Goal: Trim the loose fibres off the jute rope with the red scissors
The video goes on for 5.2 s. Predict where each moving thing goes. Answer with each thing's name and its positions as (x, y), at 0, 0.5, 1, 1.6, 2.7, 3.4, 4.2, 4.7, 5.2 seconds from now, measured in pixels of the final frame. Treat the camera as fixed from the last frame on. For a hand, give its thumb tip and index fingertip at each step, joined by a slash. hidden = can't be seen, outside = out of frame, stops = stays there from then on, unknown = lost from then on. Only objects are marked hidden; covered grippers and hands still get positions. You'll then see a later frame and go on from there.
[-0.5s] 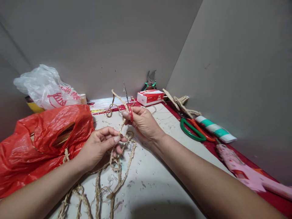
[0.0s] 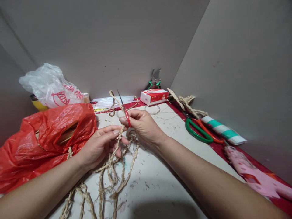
small red-handled scissors: (125, 111) (122, 113) (125, 111) (124, 112) (132, 106) (124, 119) (120, 125) (120, 125) (122, 123)
braided jute rope: (111, 160) (108, 162) (109, 161) (106, 164) stops
left hand: (120, 132)/(124, 131) (120, 131)/(120, 137) (121, 133)/(125, 134) (121, 132)/(122, 136) (120, 134)/(123, 133) (109, 122)/(108, 122) (111, 123)/(108, 122) (110, 123)/(107, 121) (110, 123)/(109, 126)
right hand: (119, 120)/(125, 125) (116, 123)/(125, 127) (119, 120)/(124, 124) (118, 122)/(125, 126) (125, 110)/(132, 119) (123, 126)/(131, 128) (122, 131)/(128, 128) (122, 130)/(129, 132) (125, 129)/(131, 130)

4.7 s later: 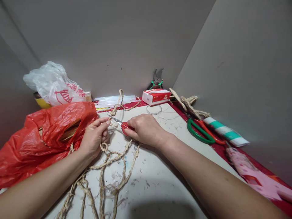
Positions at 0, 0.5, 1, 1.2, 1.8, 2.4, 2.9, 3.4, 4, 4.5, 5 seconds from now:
small red-handled scissors: (122, 124) (124, 122) (123, 124) (122, 124) (123, 124) (123, 122) (128, 112) (126, 112) (132, 106) (131, 106) (123, 122)
left hand: (112, 121)/(110, 120) (112, 122)/(112, 124) (112, 121)/(110, 127) (112, 121)/(110, 126) (112, 121)/(111, 121) (113, 122)/(113, 121) (117, 128)/(120, 124) (120, 132)/(120, 133) (123, 133)/(119, 129) (118, 127)/(118, 127) (110, 120)/(111, 123)
right hand: (124, 129)/(131, 132) (127, 128)/(132, 129) (125, 130)/(131, 125) (125, 130)/(131, 129) (126, 129)/(132, 132) (126, 127)/(133, 131) (123, 118)/(128, 124) (122, 121)/(125, 124) (125, 112)/(132, 121) (127, 113)/(135, 119) (127, 129)/(130, 124)

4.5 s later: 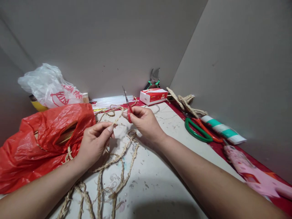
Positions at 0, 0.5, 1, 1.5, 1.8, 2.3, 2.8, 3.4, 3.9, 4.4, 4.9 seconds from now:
small red-handled scissors: (128, 106) (121, 123) (120, 124) (120, 124) (120, 123) (129, 108) (134, 102) (146, 100) (124, 110) (124, 111) (119, 125)
left hand: (115, 128)/(115, 128) (107, 122)/(109, 124) (108, 122)/(109, 122) (109, 123)/(109, 121) (109, 123)/(109, 120) (112, 125)/(114, 123) (123, 136)/(121, 130) (116, 128)/(109, 142) (123, 137)/(121, 129) (118, 131)/(120, 130) (106, 121)/(107, 121)
right hand: (124, 113)/(132, 120) (124, 130)/(127, 125) (123, 130)/(128, 126) (123, 130)/(130, 129) (123, 129)/(130, 129) (123, 114)/(129, 124) (125, 109)/(134, 118) (138, 99)/(143, 110) (117, 117)/(126, 126) (117, 117)/(125, 125) (123, 131)/(126, 130)

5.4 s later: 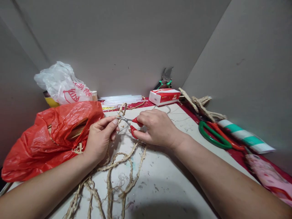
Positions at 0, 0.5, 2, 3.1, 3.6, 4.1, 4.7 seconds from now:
small red-handled scissors: (130, 122) (130, 123) (130, 123) (136, 115) (138, 109) (162, 91) (151, 99)
left hand: (119, 120)/(119, 119) (119, 120)/(118, 121) (117, 119)/(117, 116) (118, 121)/(117, 118) (124, 125)/(124, 123) (127, 128)/(127, 129) (121, 124)/(119, 124)
right hand: (134, 130)/(138, 127) (133, 129)/(140, 128) (134, 127)/(140, 131) (137, 122)/(147, 128) (130, 118)/(131, 117) (153, 97)/(154, 100) (146, 105)/(148, 108)

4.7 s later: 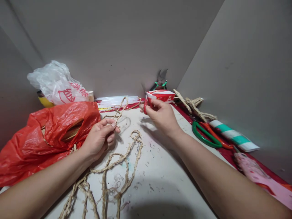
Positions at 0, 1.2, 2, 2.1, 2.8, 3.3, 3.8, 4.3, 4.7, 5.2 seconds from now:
small red-handled scissors: (146, 100) (126, 121) (126, 121) (126, 122) (125, 125) (128, 117) (139, 107) (143, 103) (144, 103) (126, 113)
left hand: (117, 125)/(115, 125) (115, 124)/(112, 117) (113, 121)/(111, 120) (114, 121)/(111, 119) (113, 122)/(110, 121) (114, 122)/(110, 120) (122, 128)/(123, 125) (125, 129)/(124, 136) (131, 135)/(132, 143) (124, 131)/(123, 127)
right hand: (142, 106)/(143, 109) (128, 127)/(132, 123) (131, 127)/(134, 123) (130, 127)/(134, 123) (127, 131)/(133, 129) (127, 123)/(135, 131) (132, 111)/(138, 119) (135, 109)/(139, 115) (136, 107)/(141, 115) (124, 125)/(127, 127)

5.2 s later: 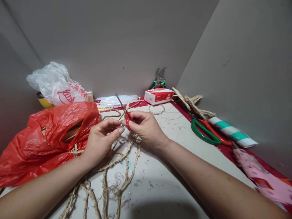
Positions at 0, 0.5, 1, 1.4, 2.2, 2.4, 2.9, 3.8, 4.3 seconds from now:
small red-handled scissors: (125, 113) (126, 112) (139, 102) (147, 96) (143, 97) (137, 105) (126, 125) stops
left hand: (123, 130)/(122, 126) (122, 129)/(119, 132) (125, 128)/(123, 126) (122, 129)/(125, 128) (125, 131)/(127, 136) (119, 125)/(122, 128) (112, 120)/(116, 122) (113, 121)/(117, 129) (114, 121)/(116, 126)
right hand: (123, 124)/(126, 126) (123, 122)/(127, 125) (131, 109)/(135, 115) (138, 102)/(143, 110) (136, 103)/(142, 111) (132, 108)/(141, 116) (131, 130)/(134, 129) (128, 131)/(133, 128) (128, 130)/(135, 131)

